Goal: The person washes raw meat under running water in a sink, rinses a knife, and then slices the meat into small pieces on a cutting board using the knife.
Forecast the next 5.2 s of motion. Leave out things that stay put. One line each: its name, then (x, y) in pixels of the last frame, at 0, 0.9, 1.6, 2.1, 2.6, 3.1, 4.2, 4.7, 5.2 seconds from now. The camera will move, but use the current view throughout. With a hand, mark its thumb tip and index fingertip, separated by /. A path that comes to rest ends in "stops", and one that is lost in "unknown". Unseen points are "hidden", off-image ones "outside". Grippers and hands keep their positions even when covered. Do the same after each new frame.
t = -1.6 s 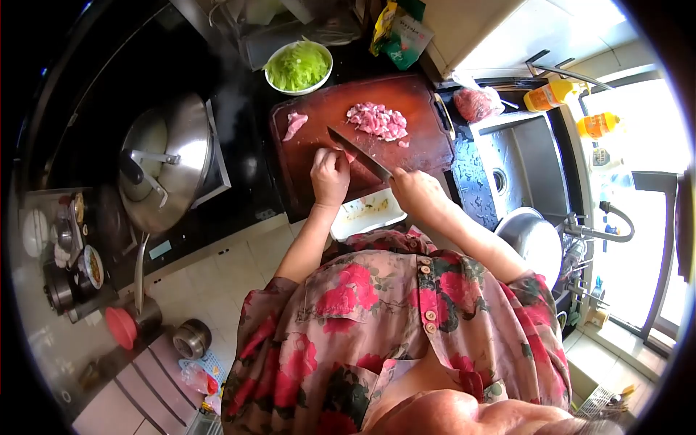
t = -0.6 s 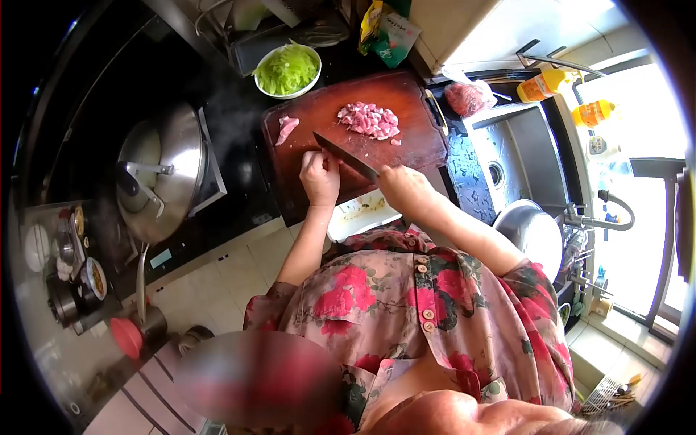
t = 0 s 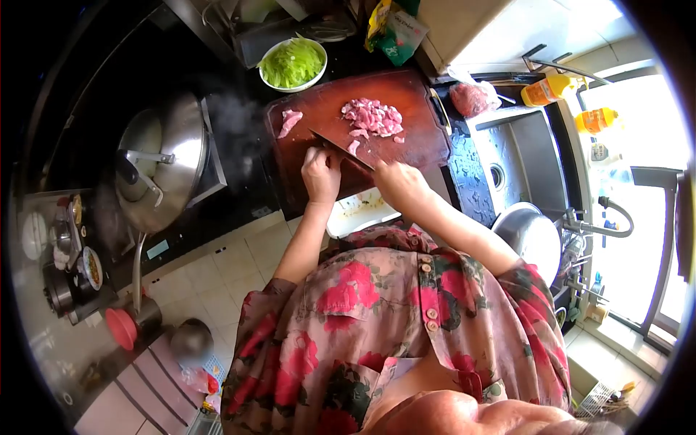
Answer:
kitchen cleaver: (344, 152) (345, 154) (342, 138) (347, 159) (348, 149) (342, 157) (325, 150) (327, 145) (370, 134)
left hand: (336, 151)/(332, 153) (336, 153)/(332, 155) (337, 157)/(334, 156) (337, 161)/(334, 161) (334, 162)/(332, 162) (332, 164)/(330, 164) (330, 170)/(328, 169) (325, 169)/(324, 166) (292, 126)/(281, 125)
right hand: (381, 180)/(383, 177) (379, 179)/(381, 176) (377, 163)/(380, 162) (382, 185)/(386, 181) (386, 177)/(388, 175) (384, 182)/(386, 177) (362, 174)/(369, 174) (364, 168)/(370, 168) (398, 157)/(403, 160)

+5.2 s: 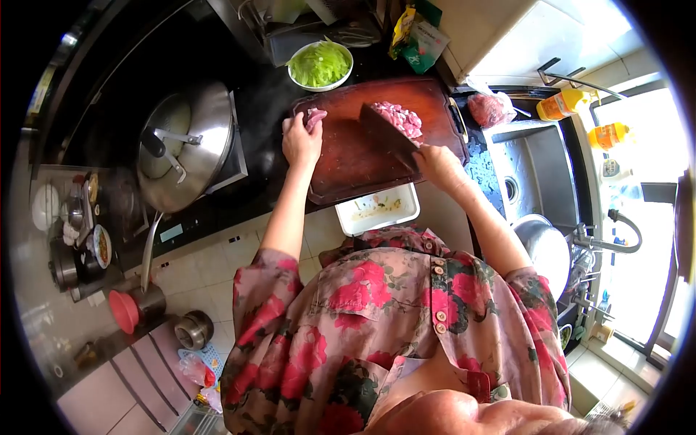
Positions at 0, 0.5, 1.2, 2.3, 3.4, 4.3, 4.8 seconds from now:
kitchen cleaver: (390, 135) (392, 139) (369, 149) (395, 127) (383, 153) (369, 146) (355, 131)
tapered strip of raw meat: (314, 117) (350, 152) (351, 152) (354, 142) (363, 150) (361, 152) hidden
left hand: (317, 122)/(306, 121) (341, 153)/(339, 143) (352, 151)/(351, 152) (354, 142)/(346, 143) (365, 148)/(365, 146) (363, 149)/(361, 148) (359, 151)/(358, 150)
right hand: (416, 159)/(420, 163) (418, 165)/(423, 168) (405, 175)/(407, 172) (417, 150)/(422, 155) (417, 182)/(417, 179) (398, 169)/(404, 168) (390, 161)/(393, 161)

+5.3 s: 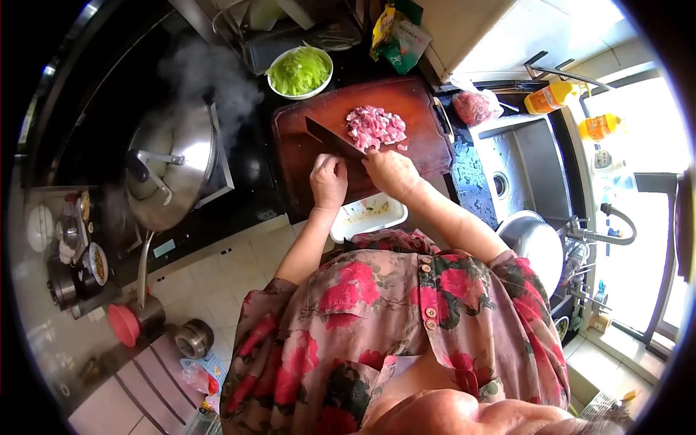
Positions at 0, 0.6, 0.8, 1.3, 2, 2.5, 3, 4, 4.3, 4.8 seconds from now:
kitchen cleaver: (336, 140) (351, 152) (338, 149) (333, 148) (351, 154) (345, 155) (343, 148) (408, 108) (396, 138) (410, 142)
pile of sliced raw meat: (375, 127) (375, 127) (375, 127) (375, 127) (375, 127) (375, 127) (375, 127) (398, 109) (398, 108) (397, 95)
left hand: (342, 161)/(341, 161) (339, 162)/(339, 162) (339, 163)/(339, 164) (341, 165)/(339, 166) (338, 171)/(335, 170) (335, 172)/(334, 172) (327, 174)/(325, 167) (331, 122)/(329, 118) (340, 98)/(340, 99) (423, 119)/(426, 110)
right hand: (375, 167)/(379, 166) (385, 174)/(390, 175) (371, 173)/(378, 174) (375, 176)/(377, 174) (385, 178)/(389, 179) (377, 179)/(383, 179) (370, 170)/(379, 173) (440, 139)/(441, 138) (435, 155)/(438, 156) (438, 140)/(438, 135)

